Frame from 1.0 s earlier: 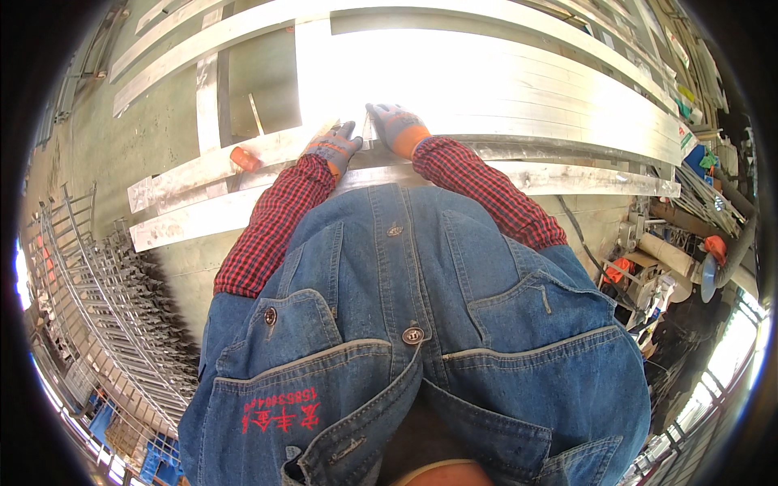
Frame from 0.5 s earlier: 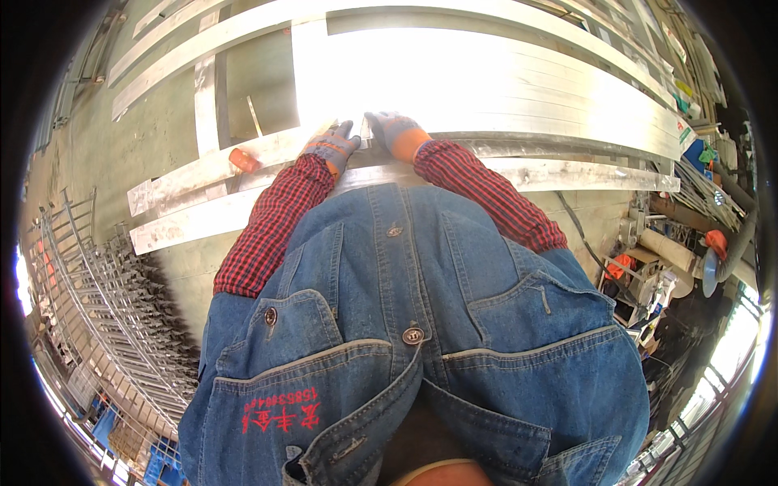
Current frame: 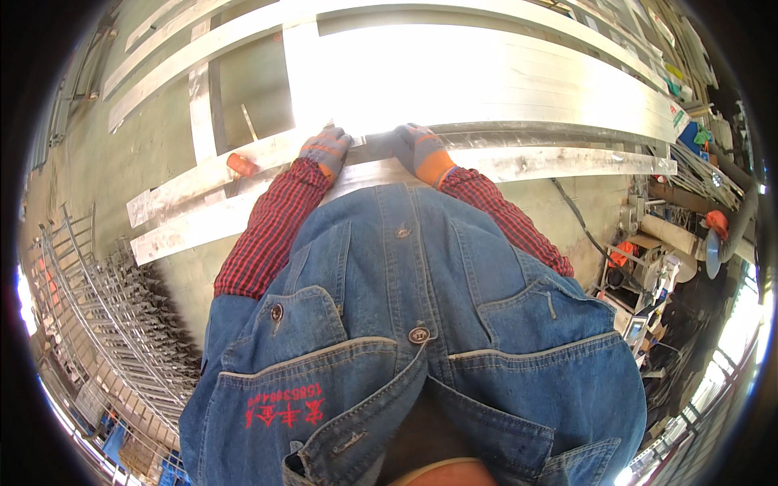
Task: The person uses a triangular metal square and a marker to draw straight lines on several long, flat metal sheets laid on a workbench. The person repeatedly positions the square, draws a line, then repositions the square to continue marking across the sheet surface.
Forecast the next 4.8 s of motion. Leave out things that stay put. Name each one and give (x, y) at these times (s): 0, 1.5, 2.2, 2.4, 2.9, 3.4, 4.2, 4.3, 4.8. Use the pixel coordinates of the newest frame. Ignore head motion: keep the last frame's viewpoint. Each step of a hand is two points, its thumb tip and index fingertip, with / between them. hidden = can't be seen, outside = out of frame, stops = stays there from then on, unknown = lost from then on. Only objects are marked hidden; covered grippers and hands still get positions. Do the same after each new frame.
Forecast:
triangular metal square: (354, 134) (535, 189) (589, 187) (583, 190) (596, 198) (622, 229) (644, 220) (637, 215) (650, 151)
left hand: (340, 151)/(346, 140) (505, 194)/(519, 175) (574, 187)/(570, 176) (581, 184)/(571, 179) (598, 186)/(584, 188) (623, 218)/(613, 214) (645, 200)/(639, 192) (644, 193)/(639, 184) (649, 160)/(654, 145)
right hand: (392, 142)/(390, 139) (533, 205)/(536, 193) (564, 220)/(571, 207) (580, 215)/(588, 205) (598, 229)/(600, 222) (627, 257)/(622, 255) (644, 242)/(641, 240) (639, 242)/(637, 240) (632, 256)/(632, 255)

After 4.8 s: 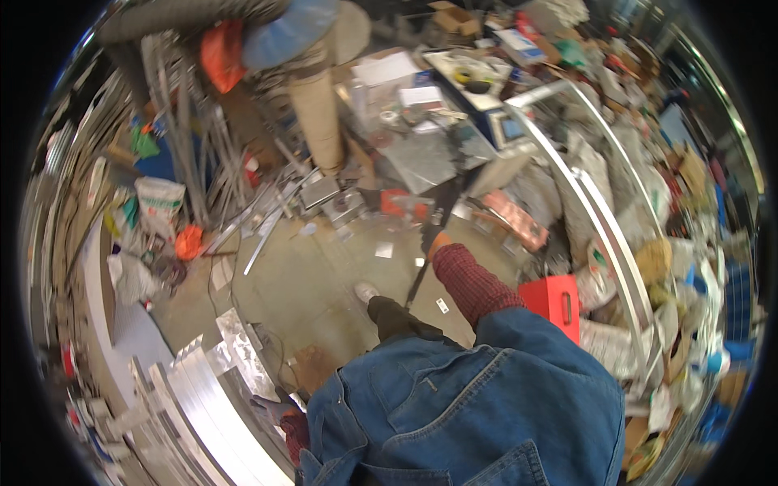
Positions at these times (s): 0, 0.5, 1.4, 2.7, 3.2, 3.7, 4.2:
long aluminum bar: (235, 423) (235, 423) (235, 423) outside outside outside outside
left hand: (276, 387)/(250, 393) (295, 397)/(283, 406) (271, 424)/(274, 414) (289, 471)/(290, 457) (296, 476)/(284, 461) outside/(267, 483) outside
right hand: (415, 242)/(412, 240) (428, 204)/(433, 200) (214, 285)/(217, 288) (208, 337)/(209, 331) (209, 331)/(210, 325) (204, 352)/(206, 350) (168, 371)/(171, 367)

